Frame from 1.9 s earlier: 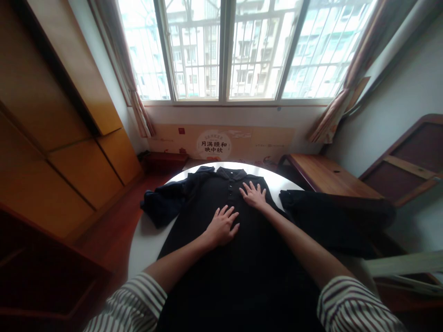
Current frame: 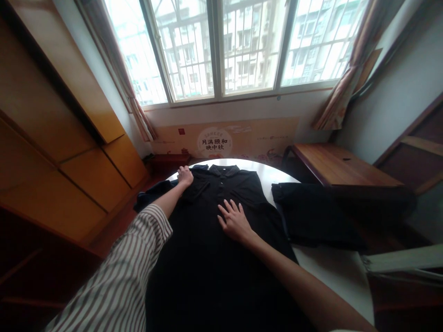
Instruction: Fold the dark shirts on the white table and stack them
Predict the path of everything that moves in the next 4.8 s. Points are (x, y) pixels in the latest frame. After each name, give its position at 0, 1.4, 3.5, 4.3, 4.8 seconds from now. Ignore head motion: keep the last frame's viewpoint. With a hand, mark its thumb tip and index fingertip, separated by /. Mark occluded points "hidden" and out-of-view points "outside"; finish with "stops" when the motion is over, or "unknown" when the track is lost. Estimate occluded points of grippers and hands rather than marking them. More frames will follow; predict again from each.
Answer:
black polo shirt: (223, 238) (217, 261) (226, 253) (229, 216) (226, 216)
left hand: (192, 172)/(191, 170) outside/(148, 326) (156, 203)/(159, 204) (184, 175)/(184, 176) (197, 177)/(198, 175)
right hand: (218, 217)/(218, 206) outside unknown

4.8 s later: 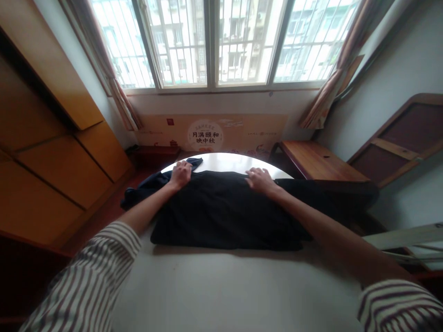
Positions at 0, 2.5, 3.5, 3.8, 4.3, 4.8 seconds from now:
black polo shirt: (223, 212) (254, 211) (229, 209) (229, 209) (227, 210) (226, 207)
left hand: (192, 172)/(193, 170) (276, 203)/(256, 181) (212, 183)/(206, 177) (215, 224)/(215, 210) (211, 247)/(213, 242) (235, 246)/(239, 239)
right hand: (246, 183)/(245, 176) (268, 185)/(252, 194) (261, 233)/(250, 209) (254, 239)/(249, 219) (268, 234)/(256, 231) (233, 186)/(236, 184)

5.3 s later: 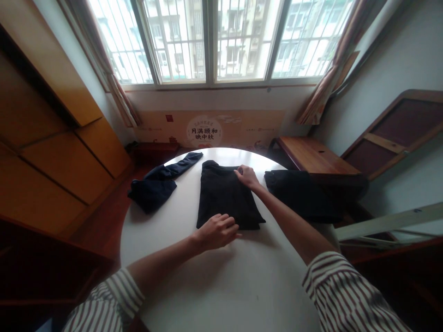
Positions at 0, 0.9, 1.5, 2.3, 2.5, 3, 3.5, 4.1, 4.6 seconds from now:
black polo shirt: (227, 196) (227, 197) (224, 200) (225, 199) (225, 200) (240, 219) (229, 221) stops
left hand: (236, 233)/(235, 229) (205, 225)/(209, 222) (191, 227)/(195, 227) (194, 229)/(208, 226) (198, 226)/(209, 225) (189, 159)/(193, 153) unknown
right hand: (236, 172)/(237, 173) (255, 221)/(238, 215) (257, 235)/(241, 231) (255, 225)/(241, 222) (252, 222)/(239, 217) (287, 171)/(282, 158) (248, 176)/(250, 173) (238, 185)/(239, 178) (239, 179)/(239, 169)

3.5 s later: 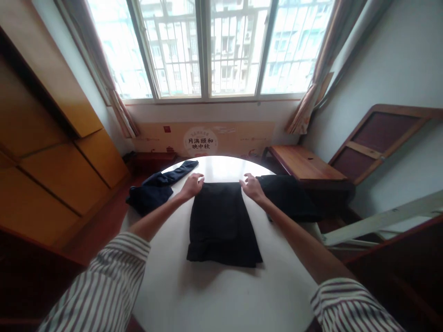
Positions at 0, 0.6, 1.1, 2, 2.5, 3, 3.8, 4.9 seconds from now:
black polo shirt: (223, 223) (225, 221) (224, 222) (225, 224) (225, 222) (225, 242) (224, 237) (219, 193)
right hand: (239, 180)/(241, 177) (231, 188)/(232, 183) (232, 183)/(232, 174) (231, 183)/(239, 182) (238, 184)/(239, 176) (271, 269)/(256, 267) (209, 284)/(194, 263) (246, 205)/(235, 195)

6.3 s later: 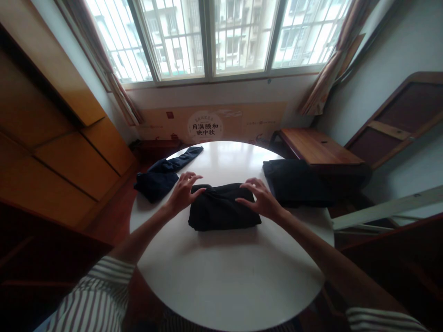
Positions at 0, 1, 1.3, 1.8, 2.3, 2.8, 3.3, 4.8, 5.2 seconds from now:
black polo shirt: (224, 207) (226, 211) (227, 211) (221, 228) (227, 211) (220, 207) (224, 213) (222, 209) (223, 223)
left hand: (205, 193)/(205, 185) (201, 193)/(205, 185) (207, 221)/(211, 200) (211, 180)/(211, 183) (230, 249)/(235, 221) (207, 194)/(209, 204) (184, 168)/(181, 175) (158, 163)/(163, 162) (189, 179)/(184, 173)
right hand: (240, 203)/(239, 191) (240, 187)/(237, 180) (239, 204)/(235, 191) (244, 208)/(238, 204) (249, 197)/(248, 191) (244, 209)/(241, 207) (273, 194)/(275, 199) unknown

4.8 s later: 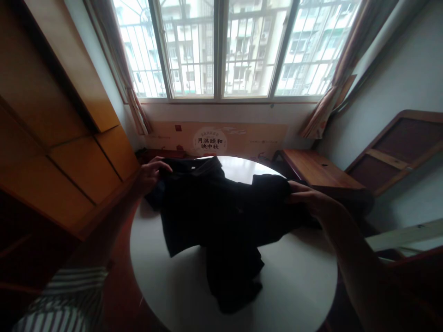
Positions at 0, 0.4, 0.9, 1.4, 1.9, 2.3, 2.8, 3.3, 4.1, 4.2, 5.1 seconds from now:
black polo shirt: (225, 221) (224, 236) (224, 236) (230, 227) (232, 204) (231, 207) (231, 204) (230, 206) (234, 222) (233, 228) (229, 222)
left hand: (169, 171)/(173, 171) (193, 190)/(189, 184) (193, 204)/(187, 202) (196, 182)/(194, 179) (215, 203)/(216, 197) (220, 227)/(212, 236) (200, 208)/(201, 208) (205, 224)/(210, 218) (177, 262)/(192, 264) (183, 255)/(192, 253) (183, 152)/(182, 151)

